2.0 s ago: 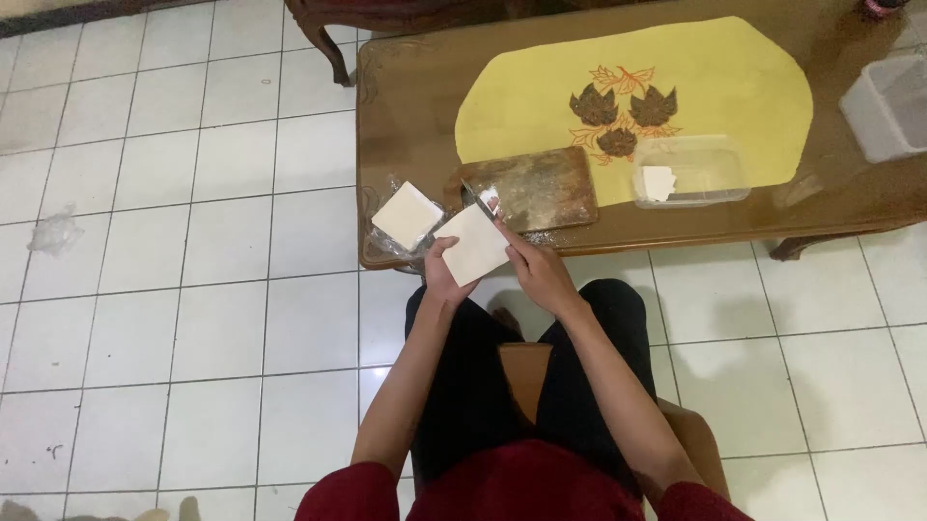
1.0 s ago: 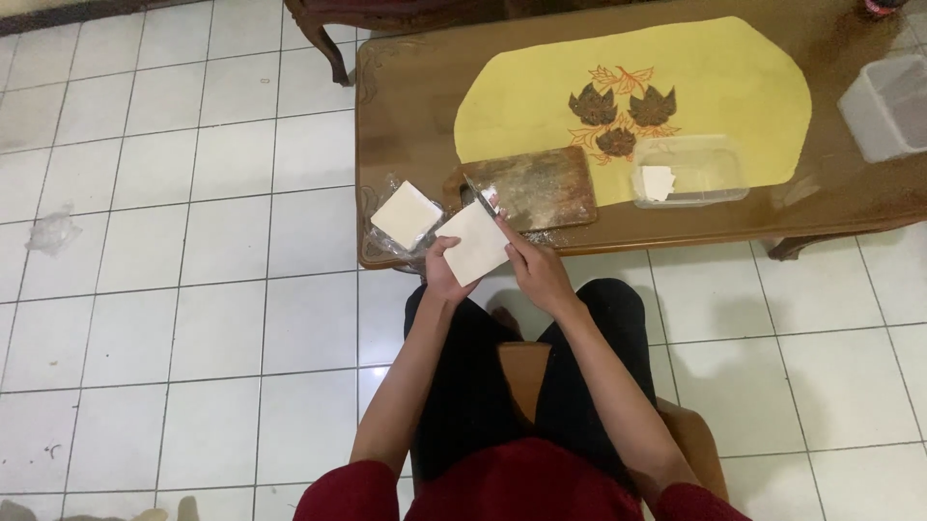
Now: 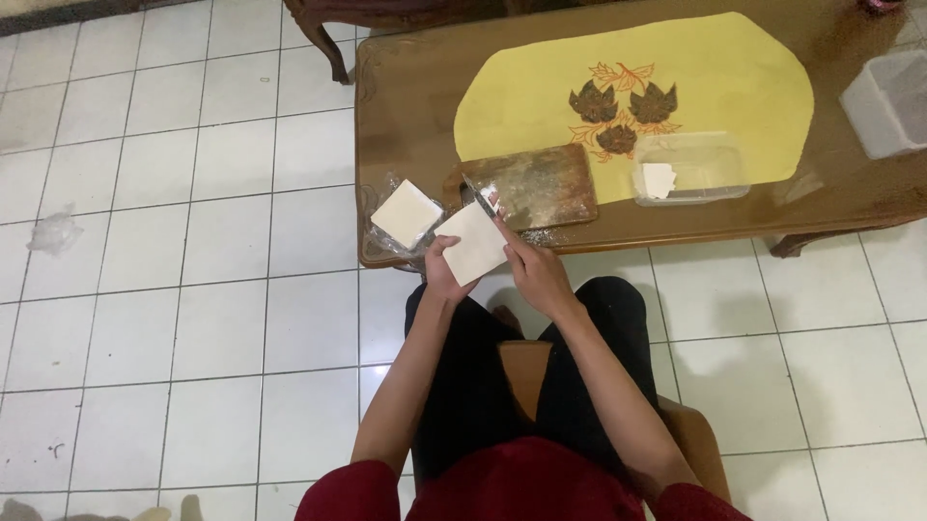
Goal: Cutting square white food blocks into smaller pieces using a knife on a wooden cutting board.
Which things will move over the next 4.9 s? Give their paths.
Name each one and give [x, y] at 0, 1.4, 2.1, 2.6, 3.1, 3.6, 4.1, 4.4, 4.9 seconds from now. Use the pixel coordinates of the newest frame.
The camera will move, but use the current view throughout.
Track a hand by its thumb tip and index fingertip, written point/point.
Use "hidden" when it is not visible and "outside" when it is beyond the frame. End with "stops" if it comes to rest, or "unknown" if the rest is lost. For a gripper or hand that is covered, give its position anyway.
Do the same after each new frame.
kitchen knife with dark handle: [488, 210] [503, 218] [486, 226] [483, 228] [482, 226] [496, 217] [484, 223] [490, 222] [482, 226]
square white food slice: [472, 243] [438, 242] [447, 240] [455, 233] stops
left hand: [461, 238]/[474, 213] [417, 227]/[425, 204] [422, 223]/[435, 202] [436, 232]/[445, 211] [448, 211]/[458, 191] [443, 217]/[453, 196] [444, 216]/[452, 193] [443, 226]/[449, 208] [445, 208]/[455, 189]
right hand: [511, 248]/[496, 219] [515, 248]/[504, 218] [508, 260]/[495, 230] [508, 266]/[491, 240] [506, 263]/[488, 238] [516, 254]/[502, 227] [509, 260]/[491, 235] [514, 258]/[498, 233] [506, 262]/[490, 237]

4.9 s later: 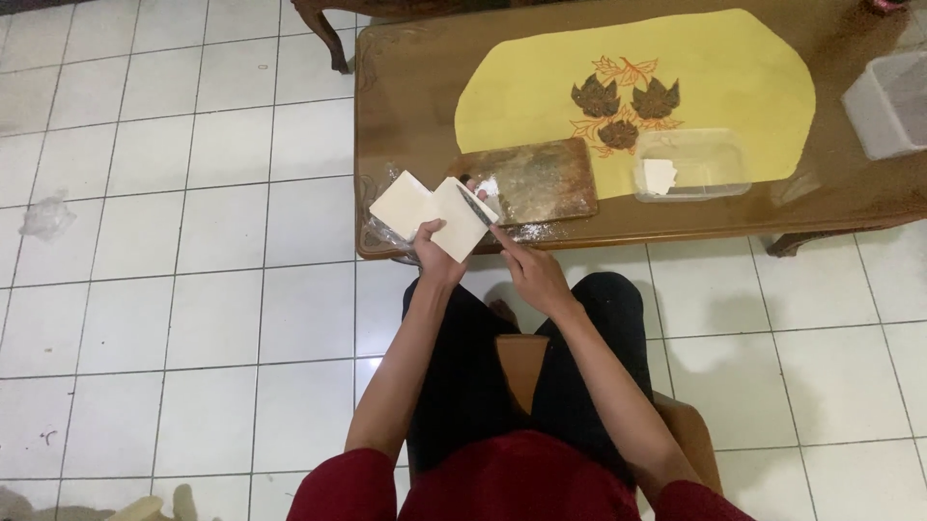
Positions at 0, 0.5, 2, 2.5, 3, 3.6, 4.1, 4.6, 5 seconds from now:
kitchen knife with dark handle: [484, 217] [491, 216] [485, 223] [494, 221] [492, 223] [492, 222] [486, 236] [552, 213] [560, 204]
square white food slice: [459, 220] [460, 220] [465, 221] [465, 221] [467, 222] [463, 222] [459, 220] [474, 225] [493, 238]
left hand: [447, 199]/[457, 180] [450, 203]/[459, 182] [457, 198]/[466, 184] [455, 202]/[466, 188] [457, 203]/[473, 185] [451, 202]/[465, 185] [441, 218]/[457, 183] [461, 216]/[471, 207] [480, 221]/[497, 215]
right hand: [507, 255]/[491, 228] [515, 252]/[499, 225] [512, 258]/[493, 233] [517, 259]/[501, 230] [514, 260]/[496, 230] [516, 264]/[501, 236] [515, 277]/[502, 256] [537, 249]/[553, 210] [528, 242]/[568, 195]

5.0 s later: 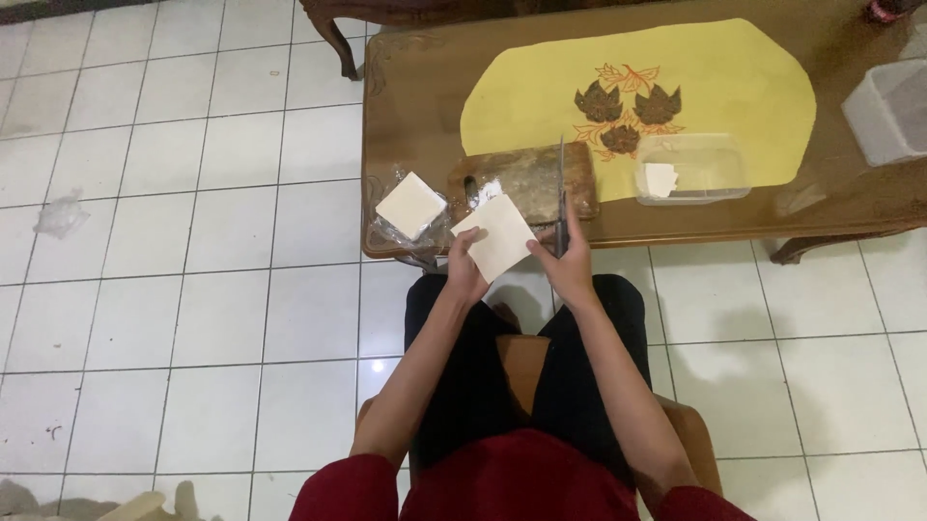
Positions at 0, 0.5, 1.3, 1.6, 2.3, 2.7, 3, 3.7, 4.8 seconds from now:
kitchen knife with dark handle: [561, 205] [500, 232] [513, 238] [506, 238] [502, 239] stops
square white food slice: [495, 237] [522, 216] [519, 221] [512, 218] [510, 229] stops
left hand: [482, 221]/[499, 215] [477, 215]/[502, 214] [481, 219]/[505, 199] [481, 221]/[498, 203] [470, 217]/[497, 202] [483, 225]/[498, 209] [476, 217]/[497, 202] [491, 246]/[494, 213] [494, 253]/[493, 214]
right hand: [530, 242]/[569, 196] [546, 250]/[511, 230] [536, 275]/[534, 236] [528, 272]/[520, 239] [525, 274]/[513, 246] [527, 277]/[513, 251] [526, 279]/[508, 252] [528, 277]/[508, 254] [528, 272]/[509, 248]

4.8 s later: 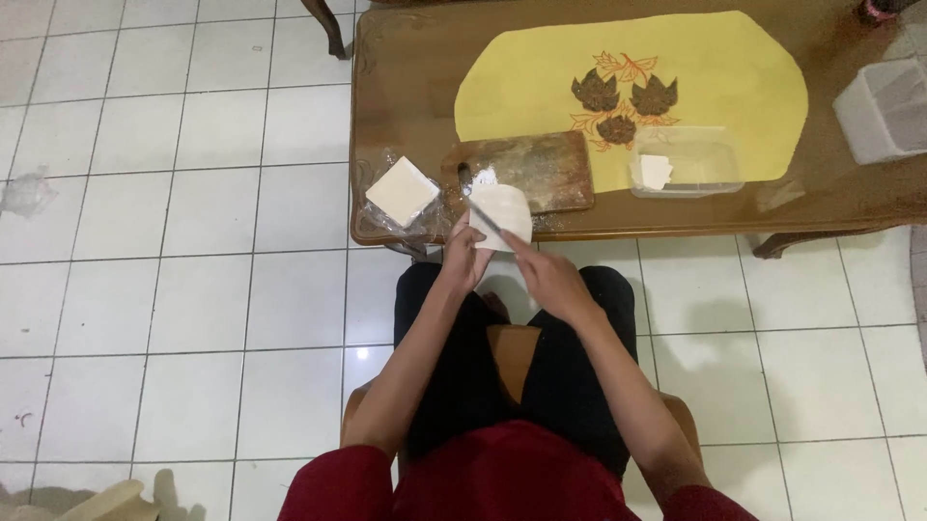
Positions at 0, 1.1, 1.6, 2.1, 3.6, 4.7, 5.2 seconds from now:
kitchen knife with dark handle: [494, 227] [505, 216] [490, 221] [481, 226] [473, 219] [487, 213] [525, 194]
left hand: [486, 240]/[486, 200] [489, 241]/[487, 197] [472, 225]/[476, 197] [485, 224]/[486, 208] [486, 237]/[485, 189] [485, 219]/[484, 183] [470, 222]/[470, 176]
right hand: [523, 258]/[504, 234] [531, 249]/[512, 224] [521, 253]/[501, 230] [511, 256]/[493, 233] [499, 248]/[483, 228] [513, 244]/[494, 221] [536, 223]/[530, 193]

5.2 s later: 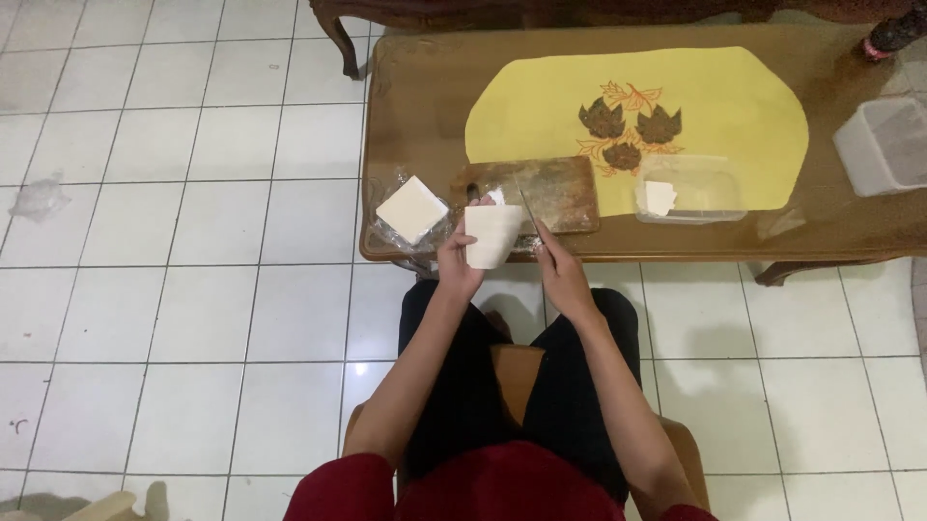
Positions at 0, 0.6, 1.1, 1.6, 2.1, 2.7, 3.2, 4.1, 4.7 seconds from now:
kitchen knife with dark handle: [532, 217] [562, 205] [522, 203] [484, 240] [495, 231] [478, 241] [481, 238] [490, 235] [495, 229]
left hand: [477, 242]/[478, 198] [470, 224]/[482, 203] [464, 230]/[483, 199] [459, 222]/[472, 186] [463, 230]/[476, 186] [461, 219]/[476, 187] [468, 212]/[477, 189] [466, 213]/[473, 188] [470, 206]/[476, 184]
right hand: [542, 246]/[536, 217] [532, 235]/[566, 202] [514, 241]/[534, 187] [510, 272]/[495, 247] [515, 266]/[504, 241] [500, 275]/[487, 249] [503, 271]/[489, 245] [509, 269]/[496, 242] [513, 264]/[502, 237]

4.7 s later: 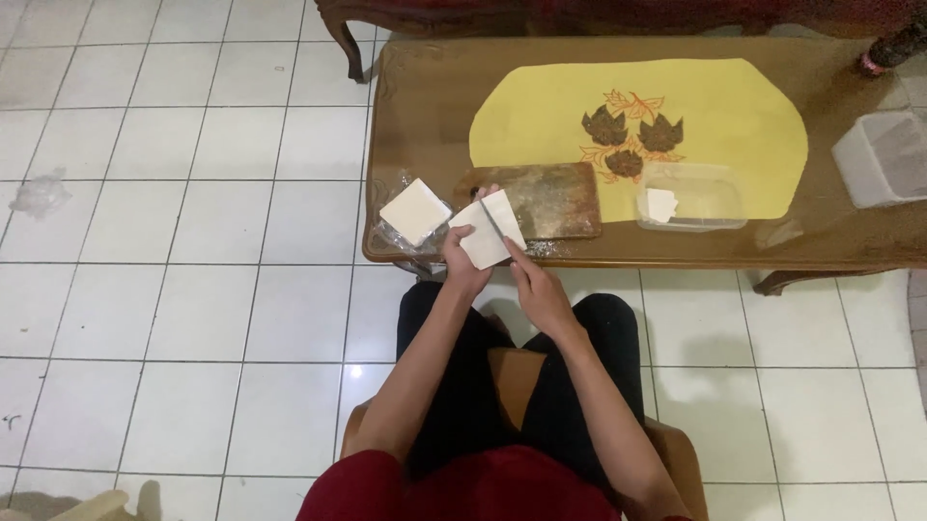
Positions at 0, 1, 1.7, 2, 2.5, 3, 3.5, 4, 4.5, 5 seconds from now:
left hand: [474, 208]/[480, 186] [472, 205]/[479, 185] [468, 207]/[476, 187] [472, 207]/[480, 187] [470, 209]/[477, 188] [467, 206]/[473, 187] [459, 210]/[464, 193] [453, 214]/[460, 195] [456, 205]/[463, 197] [457, 205]/[464, 194]

